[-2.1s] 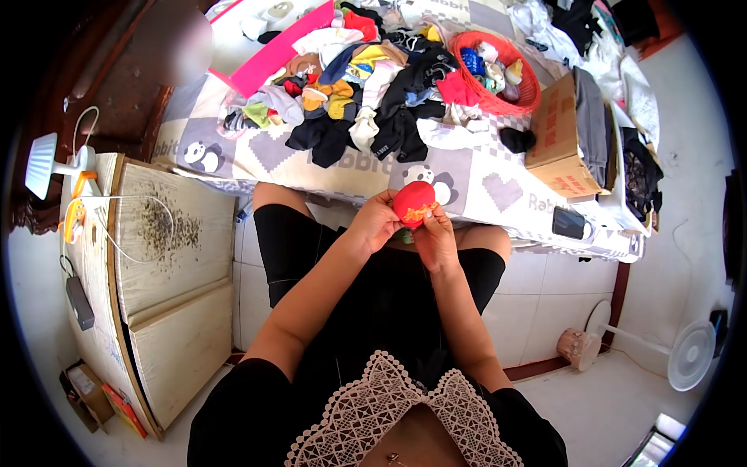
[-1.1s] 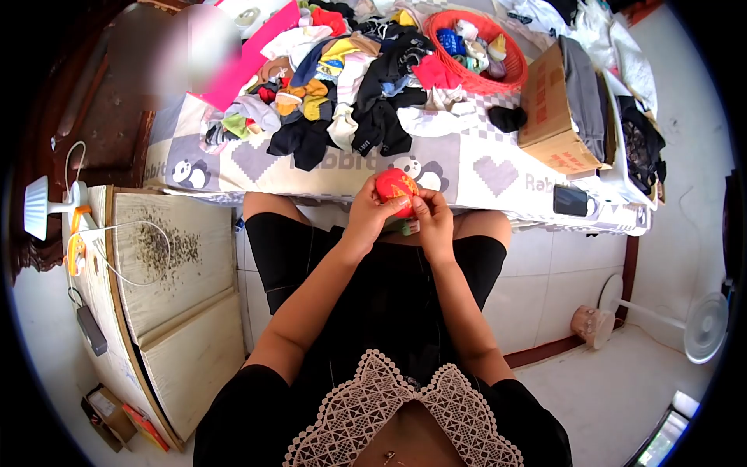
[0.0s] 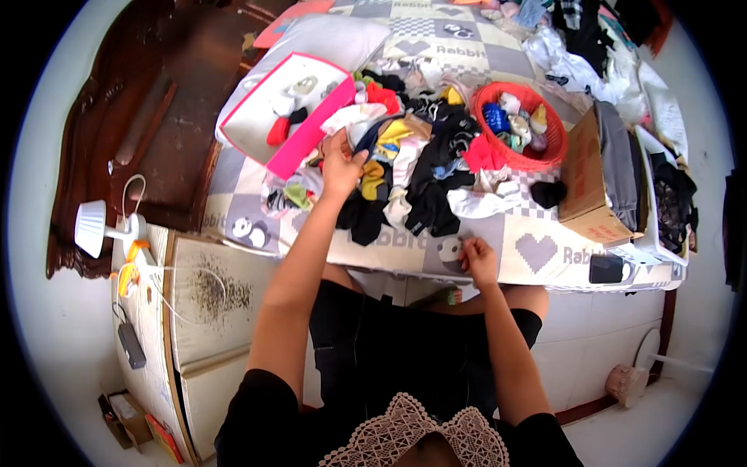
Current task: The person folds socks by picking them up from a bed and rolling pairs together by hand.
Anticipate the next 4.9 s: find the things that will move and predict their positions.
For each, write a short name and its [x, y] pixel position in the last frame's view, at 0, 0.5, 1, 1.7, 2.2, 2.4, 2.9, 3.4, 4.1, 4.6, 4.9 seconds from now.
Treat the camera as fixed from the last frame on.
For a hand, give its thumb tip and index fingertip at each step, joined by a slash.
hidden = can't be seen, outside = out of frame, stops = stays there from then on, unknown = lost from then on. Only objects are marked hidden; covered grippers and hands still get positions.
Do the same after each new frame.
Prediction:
bunch of brown, yellow and navy socks: [383, 135] [470, 166] [453, 181] stops
light blue ankle sock: hidden [449, 148] [412, 158] [412, 158] [412, 158] [412, 158] [412, 158] [414, 167] [457, 230] [498, 231] [486, 237]
light blue ankle sock: hidden hidden hidden [404, 94] [400, 148] [374, 135] [391, 151] [397, 155] [487, 233] [542, 276] [512, 292]
left hand: [367, 153]/[345, 130] [458, 206]/[472, 196] [413, 158]/[408, 153] [381, 99]/[383, 92] [390, 165]/[383, 154] [352, 144]/[349, 135] [398, 169]/[389, 166] [401, 177]/[385, 170] [441, 229]/[451, 220] [495, 245]/[498, 229] [471, 246]/[476, 236]
right hand: [466, 243]/[462, 247] [474, 238]/[469, 244] [476, 238]/[470, 243] [478, 238]/[472, 243] [478, 238]/[472, 242] [478, 238]/[472, 242] [478, 238]/[472, 243] [474, 242]/[469, 246] [507, 250]/[482, 231] [575, 277]/[568, 271] [528, 272]/[526, 268]

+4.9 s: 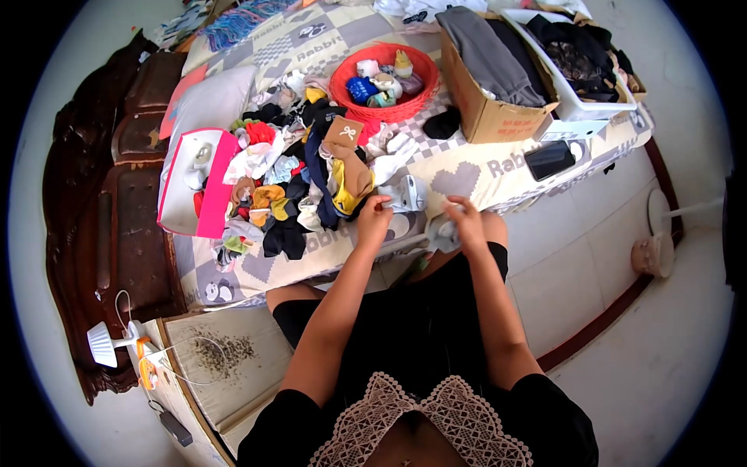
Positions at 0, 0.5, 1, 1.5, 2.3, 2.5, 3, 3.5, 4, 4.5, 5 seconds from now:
light blue ankle sock: [403, 195] [404, 186] [418, 198] [418, 198] [418, 198] [418, 198] [418, 198] [410, 205] [419, 200] [409, 196] [409, 196]
light blue ankle sock: [442, 233] [444, 228] [445, 222] [395, 234] [379, 254] [384, 242] [383, 256] [412, 253] [415, 260] [412, 255] [421, 249]
left hand: [388, 212]/[388, 200] [394, 216]/[402, 201] [434, 233]/[430, 221] [376, 237]/[369, 232] [368, 261]/[363, 263] [398, 270]/[390, 266] [362, 247]/[366, 251] [402, 258]/[395, 252] [412, 264]/[404, 261] [394, 237]/[399, 243] [412, 265]/[413, 259]
right hand: [445, 206]/[447, 203] [431, 179]/[432, 166] [467, 190]/[451, 180] [419, 209]/[413, 204] [394, 254]/[396, 245] [405, 236]/[402, 230] [440, 217]/[432, 221] [438, 184]/[438, 187] [450, 179]/[446, 173] [428, 224]/[421, 221] [444, 211]/[446, 207]

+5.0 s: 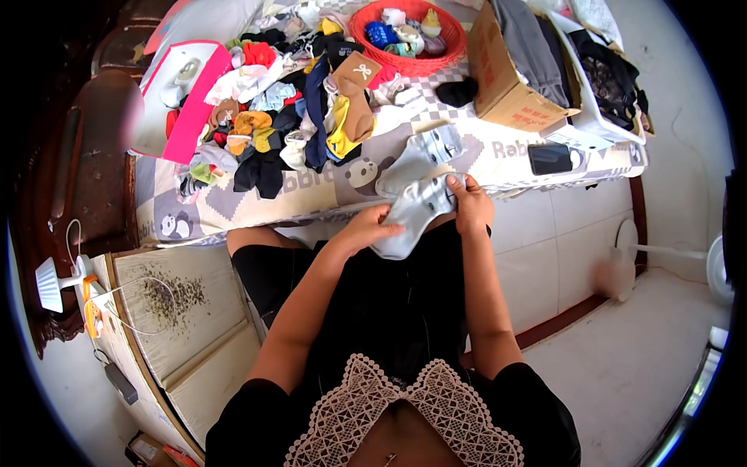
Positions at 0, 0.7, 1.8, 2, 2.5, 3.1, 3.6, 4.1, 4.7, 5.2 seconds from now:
light blue ankle sock: [420, 155] [420, 155] [406, 167] [405, 171] [400, 172] [407, 178] [425, 174] [428, 173] [439, 174] [442, 176]
light blue ankle sock: [416, 211] [422, 159] [404, 171] [404, 175] [399, 176] [405, 182] [421, 178] [423, 177] [434, 177] [436, 179]
left hand: [404, 226]/[403, 220] [402, 180]/[388, 169] [376, 178]/[371, 179] [387, 190]/[382, 191] [370, 193]/[368, 190] [388, 210]/[388, 200] [408, 214]/[403, 207] [410, 216]/[407, 208] [426, 191]/[434, 200] [436, 204]/[440, 201]
right hand: [449, 177]/[450, 174] [452, 140]/[464, 125] [410, 150]/[428, 128] [406, 152]/[427, 129] unknown

